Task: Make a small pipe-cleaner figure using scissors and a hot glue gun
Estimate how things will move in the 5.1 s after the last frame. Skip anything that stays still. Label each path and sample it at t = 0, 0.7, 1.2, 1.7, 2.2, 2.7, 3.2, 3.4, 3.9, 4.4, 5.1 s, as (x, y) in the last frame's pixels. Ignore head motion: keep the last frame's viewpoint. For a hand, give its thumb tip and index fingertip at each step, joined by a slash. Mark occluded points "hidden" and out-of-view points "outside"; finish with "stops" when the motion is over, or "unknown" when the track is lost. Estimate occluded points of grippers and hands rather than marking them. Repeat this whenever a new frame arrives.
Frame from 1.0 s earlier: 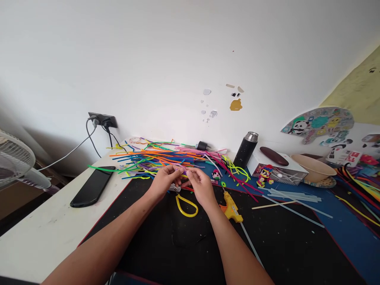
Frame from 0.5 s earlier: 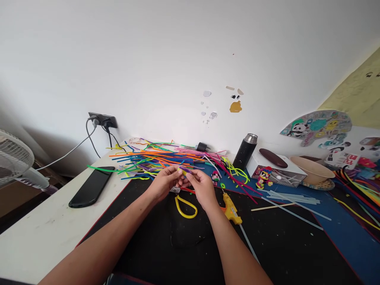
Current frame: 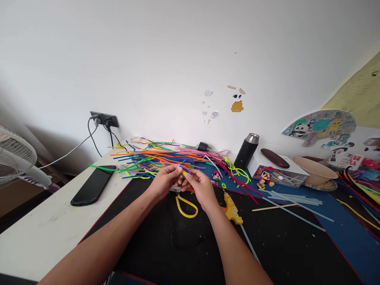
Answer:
left hand: (183, 168)/(183, 174) (184, 169)/(182, 175) (185, 170)/(185, 172) (188, 171)/(187, 177) (185, 169)/(190, 173) (189, 178)/(190, 176) (190, 178)/(190, 175) (189, 177)/(190, 174) (190, 178)/(189, 175) (191, 178)/(190, 172) (194, 180)/(191, 175)

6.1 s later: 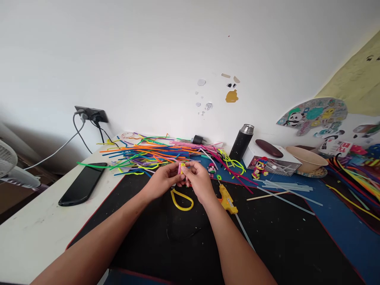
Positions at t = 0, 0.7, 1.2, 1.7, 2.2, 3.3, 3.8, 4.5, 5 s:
small yellow pipe-cleaner figure: (182, 167) (172, 161) (172, 162) (173, 162) (173, 162) (171, 160) (173, 162) (178, 168) (177, 163)
short green pipe-cleaner piece: hidden hidden hidden hidden hidden (185, 164) (175, 162) (179, 167) (179, 163)
left hand: (189, 178)/(189, 173) (179, 165)/(178, 164) (178, 167)/(178, 167) (179, 168)/(178, 168) (178, 169)/(179, 168) (176, 164)/(177, 154) (178, 166)/(181, 157) (185, 172)/(183, 172) (183, 167)/(182, 169)
right hand: (182, 165)/(184, 167) (186, 163)/(186, 167) (196, 176)/(193, 178) (195, 179)/(193, 182) (195, 181)/(194, 182) (187, 168)/(188, 172) (176, 167)/(179, 171) (182, 174)/(181, 176) (187, 164)/(184, 167)

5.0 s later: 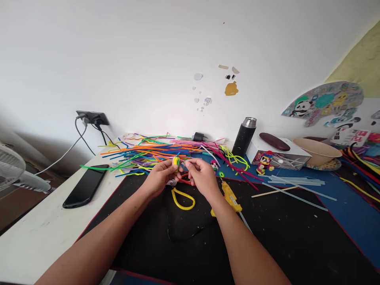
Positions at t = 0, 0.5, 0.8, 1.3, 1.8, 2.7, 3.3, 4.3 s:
small yellow pipe-cleaner figure: (176, 162) (180, 181) (182, 177) (181, 170) (178, 168) (175, 162) (177, 168) (184, 167)
short green pipe-cleaner piece: (178, 162) (182, 179) (183, 175) hidden hidden (178, 161) hidden hidden
left hand: (181, 166)/(181, 167) (183, 177)/(187, 175) (184, 172)/(189, 168) (187, 170)/(181, 167) (184, 167)/(181, 167) (177, 163)/(172, 163) (186, 170)/(181, 166) (182, 169)/(180, 168)
right hand: (185, 162)/(184, 165) (179, 167)/(176, 170) (181, 164)/(181, 172) (183, 161)/(184, 169) (182, 162)/(183, 166) (191, 155)/(185, 159) (180, 164)/(181, 167) (180, 165)/(180, 169)

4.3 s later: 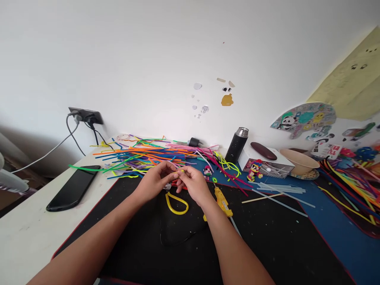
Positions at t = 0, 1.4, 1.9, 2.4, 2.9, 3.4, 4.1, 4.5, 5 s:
small yellow pipe-cleaner figure: (180, 172) (173, 173) (169, 165) (171, 166) stops
left hand: (179, 174)/(176, 172) (177, 175)/(170, 173) (172, 168)/(164, 168) (174, 169)/(166, 169) stops
right hand: (177, 169)/(176, 173) (175, 167)/(174, 170) (208, 166)/(206, 170) (220, 162)/(217, 167) (223, 161)/(222, 169) (224, 164)/(221, 167) (222, 161)/(222, 165) (219, 166)/(220, 167) (223, 165)/(223, 168)

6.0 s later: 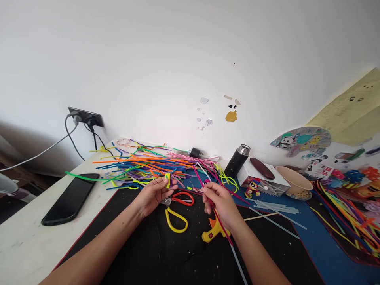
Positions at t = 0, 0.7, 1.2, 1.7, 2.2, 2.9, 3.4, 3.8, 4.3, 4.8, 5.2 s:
small yellow pipe-cleaner figure: (168, 180) (167, 180) (173, 186) (171, 184) (174, 188) (173, 186) (176, 191) (177, 193) (177, 194) (175, 193) (175, 193)
short green pipe-cleaner piece: (168, 177) (167, 177) (174, 184) (172, 182) (175, 185) (173, 184) (177, 189) (178, 191) (179, 192) (176, 191) (175, 190)
long magenta pipe cleaner: (213, 207) (194, 209) (196, 208) (195, 214) (188, 229) (175, 235) (174, 241) (173, 243) (174, 241) (167, 232) (166, 232)
left hand: (170, 180)/(169, 180) (171, 180)/(170, 179) (178, 187)/(177, 185) (174, 184)/(175, 185) (177, 190)/(180, 187) (175, 188)/(178, 185) (178, 193)/(181, 190) (179, 195)/(183, 192) (179, 197)/(184, 193) (178, 196)/(182, 191) (178, 194)/(182, 190)
right hand: (202, 187)/(203, 192) (188, 191)/(185, 194) (186, 193)/(186, 197) (187, 193)/(184, 197) (179, 201)/(175, 205) (185, 230)/(181, 233) (203, 242)/(202, 232) (196, 223)/(194, 222) (173, 212)/(173, 222) (181, 216)/(179, 220) (201, 231)/(200, 227)

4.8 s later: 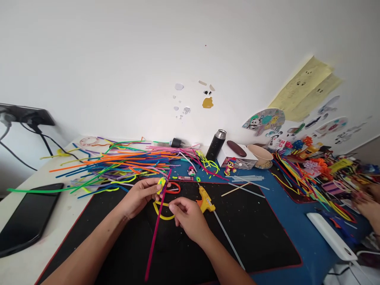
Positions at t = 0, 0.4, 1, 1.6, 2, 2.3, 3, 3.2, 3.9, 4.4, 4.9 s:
long magenta pipe cleaner: (158, 222) (157, 222) (158, 220) (161, 220) (159, 218) (159, 214) stops
yellow hot glue gun: (205, 202) (205, 202) (212, 205) (210, 205) (208, 197) (206, 190) (193, 180) (192, 183) (193, 177) stops
right hand: (170, 204)/(169, 209) (190, 213)/(189, 210) (211, 218)/(214, 228) (209, 213)/(216, 225) (206, 205)/(204, 210) (205, 199)/(198, 203) (189, 186)/(183, 190) (189, 189)/(184, 196) (187, 182)/(188, 196) (186, 181)/(190, 198) (186, 181)/(191, 198)

